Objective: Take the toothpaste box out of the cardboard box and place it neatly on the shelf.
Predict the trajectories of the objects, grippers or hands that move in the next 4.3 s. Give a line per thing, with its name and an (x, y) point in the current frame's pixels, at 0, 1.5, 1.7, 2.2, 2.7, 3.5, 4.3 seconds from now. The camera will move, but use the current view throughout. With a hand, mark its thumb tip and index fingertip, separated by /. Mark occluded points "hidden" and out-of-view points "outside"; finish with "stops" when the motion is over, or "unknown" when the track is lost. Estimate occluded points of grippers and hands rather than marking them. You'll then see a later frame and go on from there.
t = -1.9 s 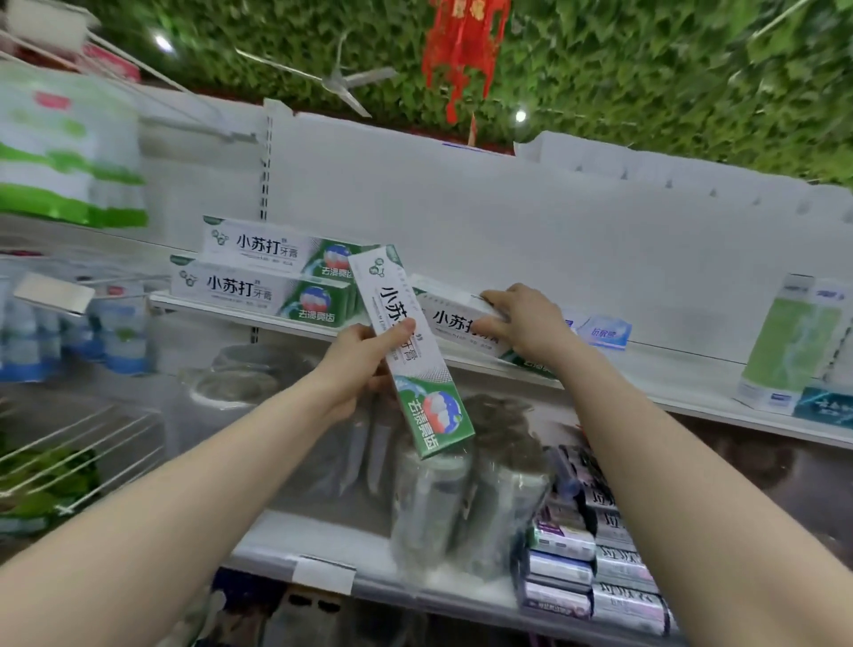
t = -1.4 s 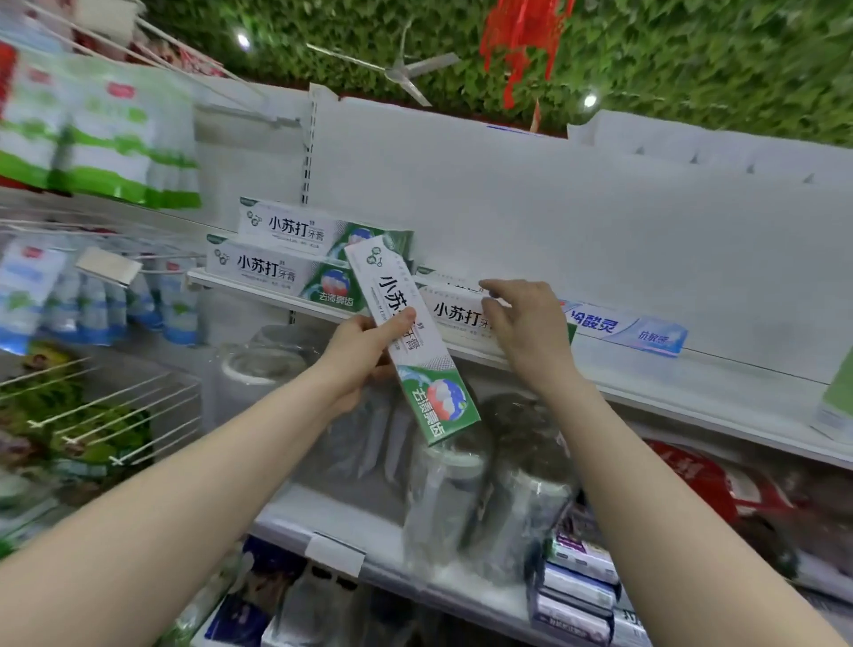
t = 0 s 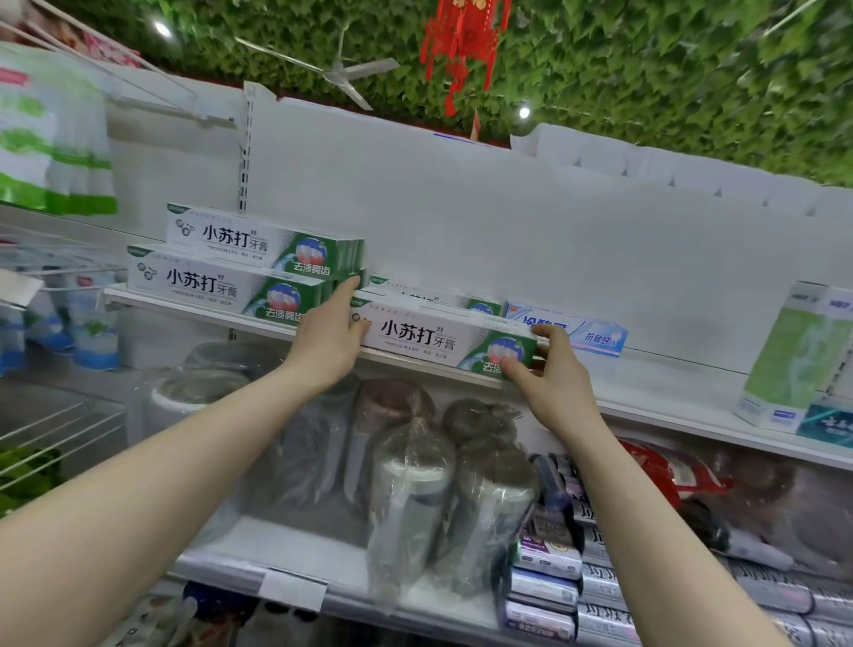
white and green toothpaste box: (444, 339) (438, 320) stops
left hand: (367, 316)/(356, 271) (376, 299)/(388, 264) (396, 317)/(404, 284) (291, 505)/(303, 467) outside outside outside
right hand: (497, 351)/(529, 323) (488, 327)/(506, 305) (488, 337)/(499, 313) (390, 515)/(388, 480) outside outside outside

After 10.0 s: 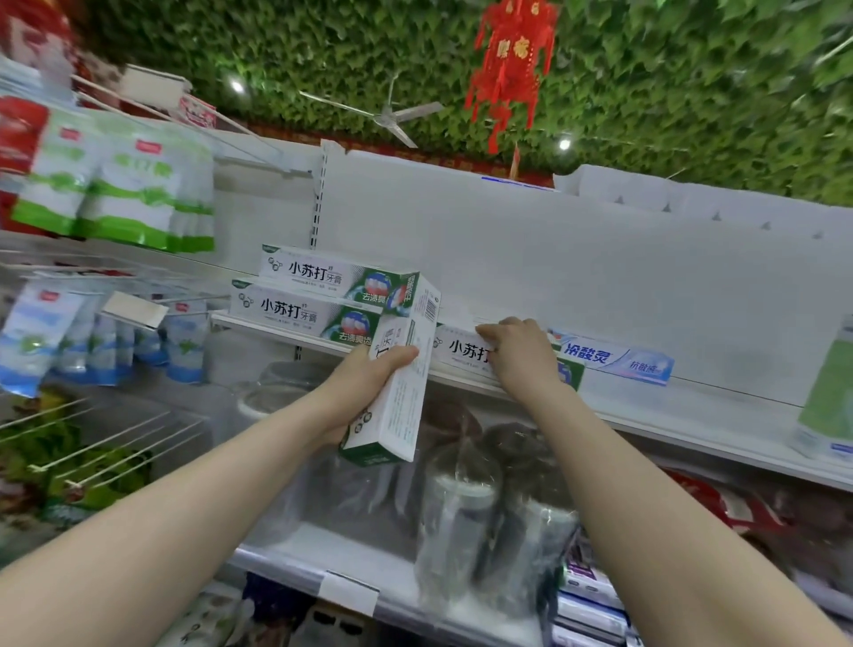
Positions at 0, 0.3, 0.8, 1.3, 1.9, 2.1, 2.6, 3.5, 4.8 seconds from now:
white and green toothpaste box: (393, 370) (409, 352) (466, 337) (502, 326) (528, 314) (524, 294) (521, 255) (508, 317) (496, 310)
left hand: (414, 352)/(419, 368) (430, 339)/(421, 350) (458, 326)/(473, 327) (452, 279)/(435, 281) (461, 276)/(457, 276) (475, 278)/(454, 270) (503, 276)/(519, 254) (484, 296)/(503, 288) (444, 344)/(447, 313)
right hand: (500, 342)/(478, 322) (482, 323)/(478, 319) (464, 397)/(478, 379) (555, 383)/(568, 335) (588, 348)/(585, 311) (579, 332)/(578, 304) (577, 272)/(598, 250) (558, 326)/(569, 318) (535, 361)/(563, 346)

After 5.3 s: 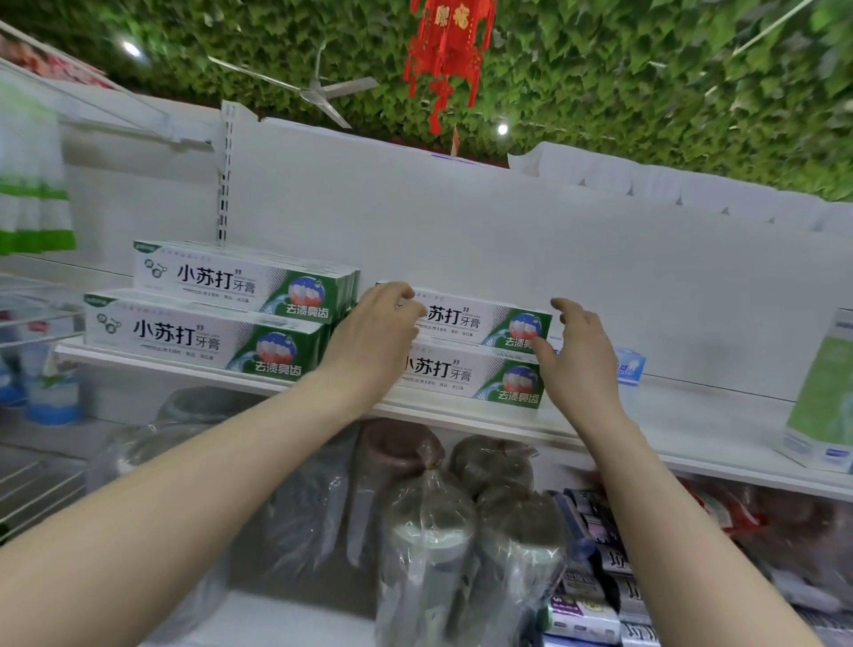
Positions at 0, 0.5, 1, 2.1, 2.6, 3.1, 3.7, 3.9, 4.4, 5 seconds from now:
white and green toothpaste box: (464, 320) (457, 318) (457, 312) (385, 326) stops
left hand: (411, 328)/(422, 304) (412, 307)/(423, 287) (417, 304)/(433, 276) outside outside outside outside outside outside outside
right hand: (536, 333)/(552, 300) (511, 329)/(510, 300) (509, 322)/(512, 297) (70, 602)/(62, 571) outside outside outside outside outside outside

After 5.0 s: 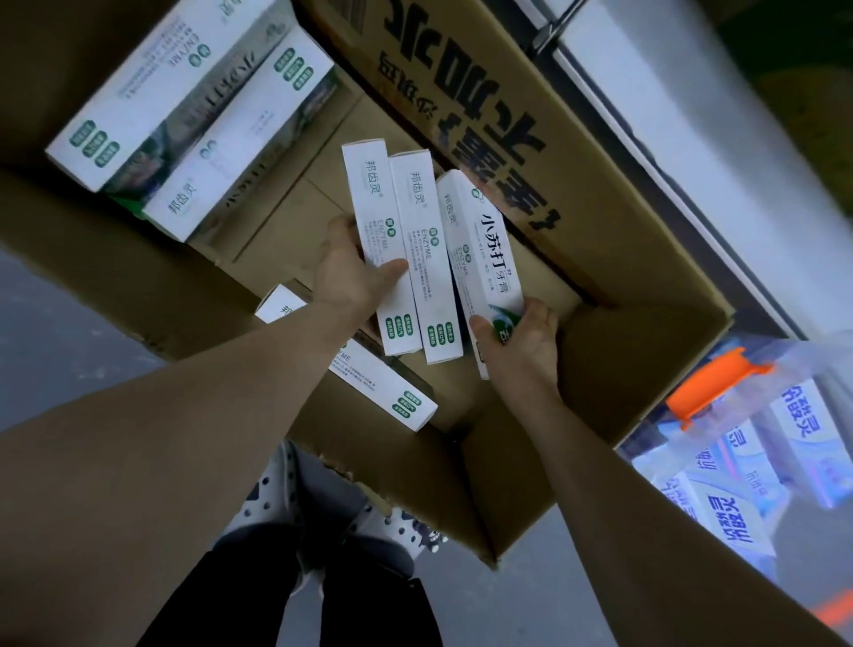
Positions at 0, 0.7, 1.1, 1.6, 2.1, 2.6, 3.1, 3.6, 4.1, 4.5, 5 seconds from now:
white and green toothpaste box: (481, 271) (475, 287) (479, 345) hidden hidden hidden hidden hidden hidden hidden hidden
white and green toothpaste box: (381, 247) (362, 243) (320, 328) hidden hidden hidden hidden hidden hidden hidden hidden
left hand: (404, 262)/(358, 227) (392, 250)/(336, 216) (362, 321)/(350, 271) unknown
right hand: (476, 318)/(521, 298) (461, 331)/(507, 329) (446, 408)/(534, 378) unknown

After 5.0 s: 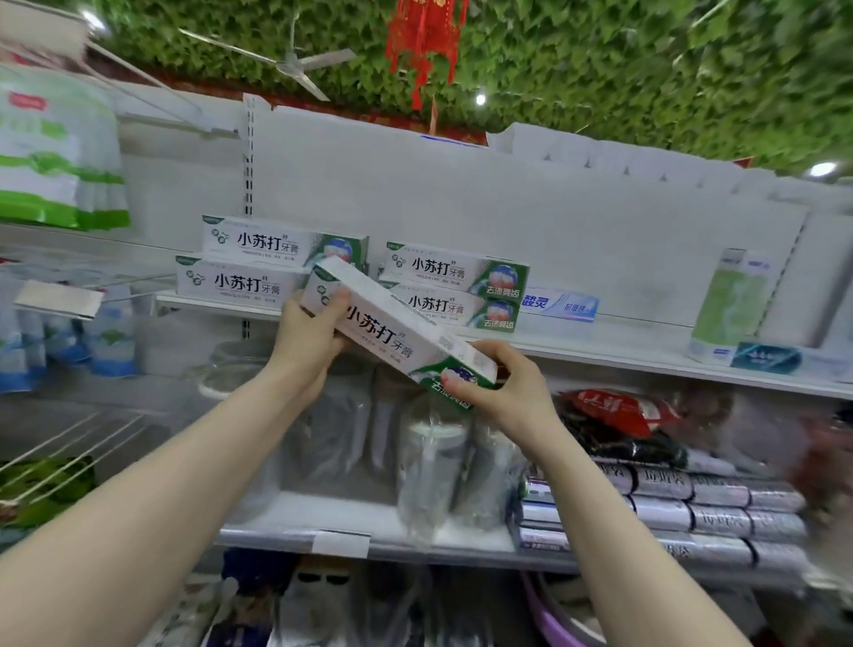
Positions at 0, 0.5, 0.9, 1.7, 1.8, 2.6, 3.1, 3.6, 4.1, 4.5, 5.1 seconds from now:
white and green toothpaste box: (399, 334) (453, 306) (457, 273) (457, 275) (456, 275) (456, 280) (458, 278) (451, 274) (453, 271) stops
left hand: (345, 291)/(337, 280) (377, 283)/(362, 249) (402, 256)/(376, 226) (401, 274)/(389, 220) (405, 271)/(380, 225) (410, 236)/(411, 238) (438, 257)/(397, 237) (413, 262)/(393, 232) (410, 261)/(402, 240) (399, 279)/(398, 246) (185, 386)/(202, 363)
right hand: (447, 385)/(464, 356) (503, 325)/(533, 292) (502, 284)/(531, 256) (500, 279)/(523, 252) (496, 280)/(525, 253) (496, 268)/(513, 245) (492, 280)/(511, 261) (488, 277)/(501, 267) (491, 274)/(495, 285) (480, 273)/(499, 249) (243, 410)/(248, 381)

